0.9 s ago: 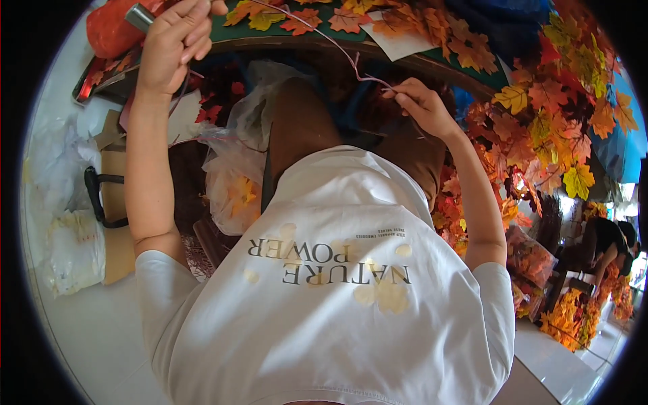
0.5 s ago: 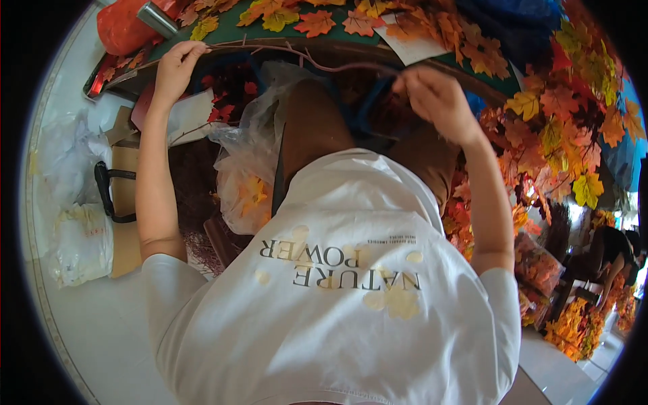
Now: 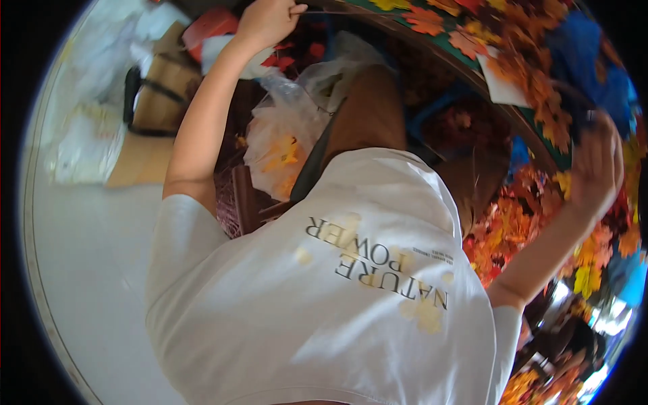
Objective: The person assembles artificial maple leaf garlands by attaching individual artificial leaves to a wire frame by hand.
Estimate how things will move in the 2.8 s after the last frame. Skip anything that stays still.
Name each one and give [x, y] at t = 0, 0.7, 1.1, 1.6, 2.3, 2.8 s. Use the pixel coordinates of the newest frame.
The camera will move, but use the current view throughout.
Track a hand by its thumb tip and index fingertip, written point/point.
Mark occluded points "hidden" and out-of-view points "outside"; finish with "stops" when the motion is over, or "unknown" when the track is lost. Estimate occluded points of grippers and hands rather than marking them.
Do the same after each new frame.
long brown wire garland stem: [405, 25] [332, 27] [193, 223] [347, 149] [459, 177] [424, 161]
left hand: [309, 7]/outside [199, 36]/[220, 45] [209, 8]/[245, 19] [442, 59]/[445, 61] [448, 122]/[453, 126] [433, 93]/[438, 93]
right hand: [607, 135]/[595, 109] [604, 259]/[613, 236] [482, 223]/[466, 175] [478, 58]/[465, 50] [479, 89]/[474, 87] [461, 50]/[452, 47]

